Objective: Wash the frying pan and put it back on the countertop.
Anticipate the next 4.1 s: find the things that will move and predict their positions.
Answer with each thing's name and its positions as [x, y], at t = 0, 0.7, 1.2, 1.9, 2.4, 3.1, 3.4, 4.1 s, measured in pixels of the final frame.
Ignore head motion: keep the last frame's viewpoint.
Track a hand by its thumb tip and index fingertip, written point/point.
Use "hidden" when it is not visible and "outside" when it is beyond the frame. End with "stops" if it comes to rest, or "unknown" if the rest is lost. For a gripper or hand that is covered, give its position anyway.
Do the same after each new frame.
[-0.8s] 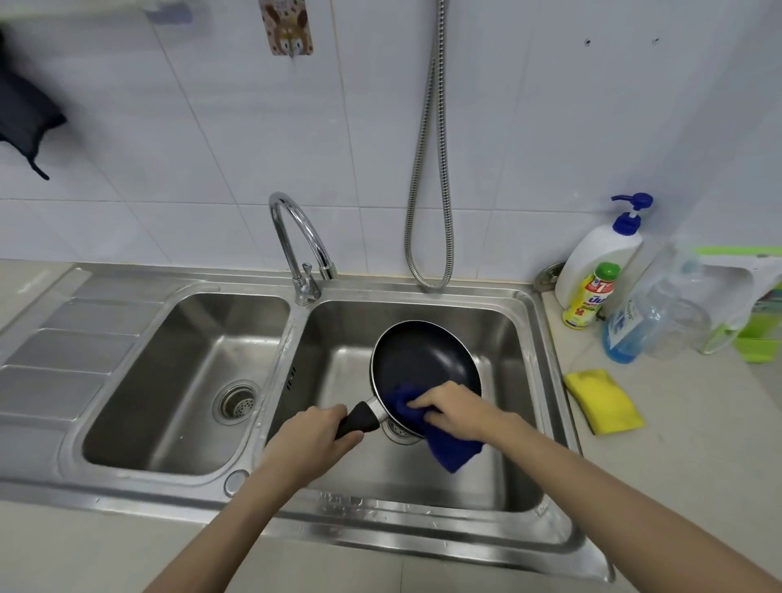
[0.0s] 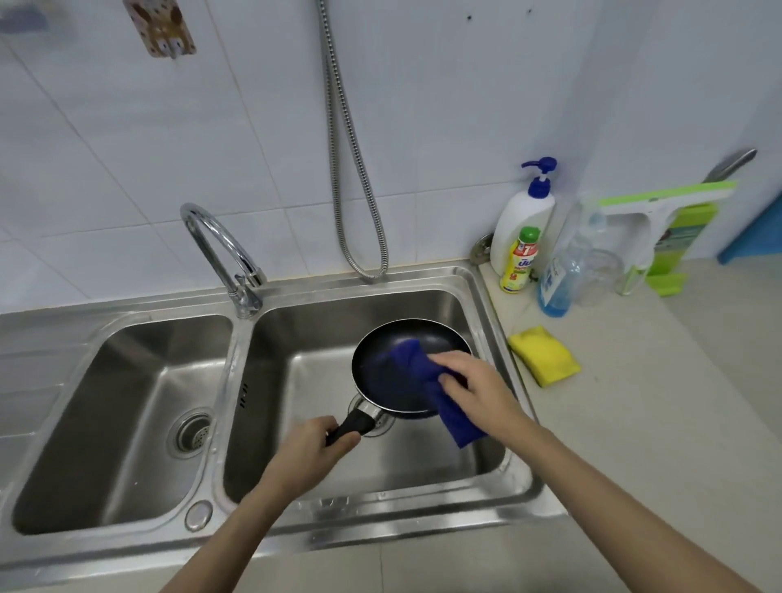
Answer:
small black frying pan: [412, 367] [495, 344] outside outside outside outside outside outside
dark blue cloth: [440, 394] [594, 446] [594, 446] [594, 446] [594, 446] [594, 446] [594, 446] hidden
left hand: [357, 432]/[335, 448] [415, 420]/[396, 431] [723, 457]/[685, 510] outside outside outside outside outside
right hand: [443, 376]/[425, 357] [551, 364]/[555, 362] outside outside outside outside outside outside

